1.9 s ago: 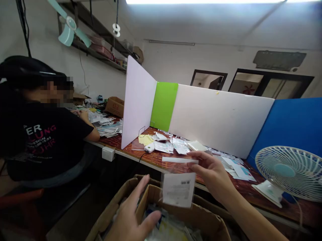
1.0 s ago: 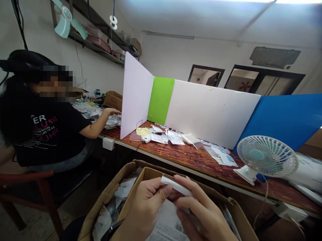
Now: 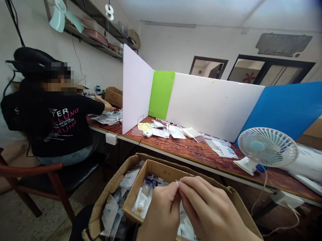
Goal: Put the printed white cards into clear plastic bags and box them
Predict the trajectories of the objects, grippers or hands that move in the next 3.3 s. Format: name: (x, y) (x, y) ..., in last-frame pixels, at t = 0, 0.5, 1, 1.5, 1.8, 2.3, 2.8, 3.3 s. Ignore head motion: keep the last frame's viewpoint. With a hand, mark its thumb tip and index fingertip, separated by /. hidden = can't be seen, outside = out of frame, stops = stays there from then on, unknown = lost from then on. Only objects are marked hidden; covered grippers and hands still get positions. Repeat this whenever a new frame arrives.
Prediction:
clear bag with printed white card: (183, 221) (151, 210) (161, 230) outside outside outside outside outside
white adhesive backing strip: (178, 183) (193, 164) hidden hidden hidden hidden hidden hidden
left hand: (180, 189)/(181, 207) (155, 175)/(158, 177) (160, 185)/(163, 186) (163, 226)/(167, 225) outside outside outside outside
right hand: (186, 195)/(175, 192) (199, 169)/(194, 170) (171, 200)/(167, 209) (186, 238)/(177, 228) outside outside outside outside

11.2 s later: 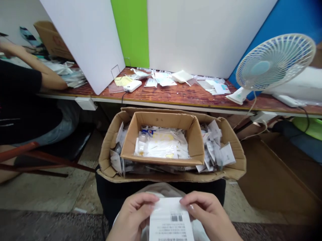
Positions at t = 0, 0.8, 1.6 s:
clear bag with printed white card: (170, 222) (171, 234) (174, 240)
left hand: (157, 203)/(155, 200) (149, 218)/(152, 233) (161, 211)/(162, 203)
right hand: (182, 202)/(180, 204) (192, 223)/(187, 214) (178, 215)/(177, 202)

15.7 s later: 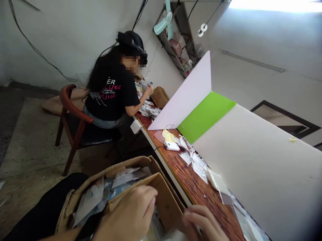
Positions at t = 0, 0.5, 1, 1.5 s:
clear bag with printed white card: (172, 235) (150, 229) (149, 224) (151, 221)
left hand: (152, 197)/(159, 198) (169, 197)/(164, 208) (161, 196)/(168, 201) (162, 200)/(164, 204)

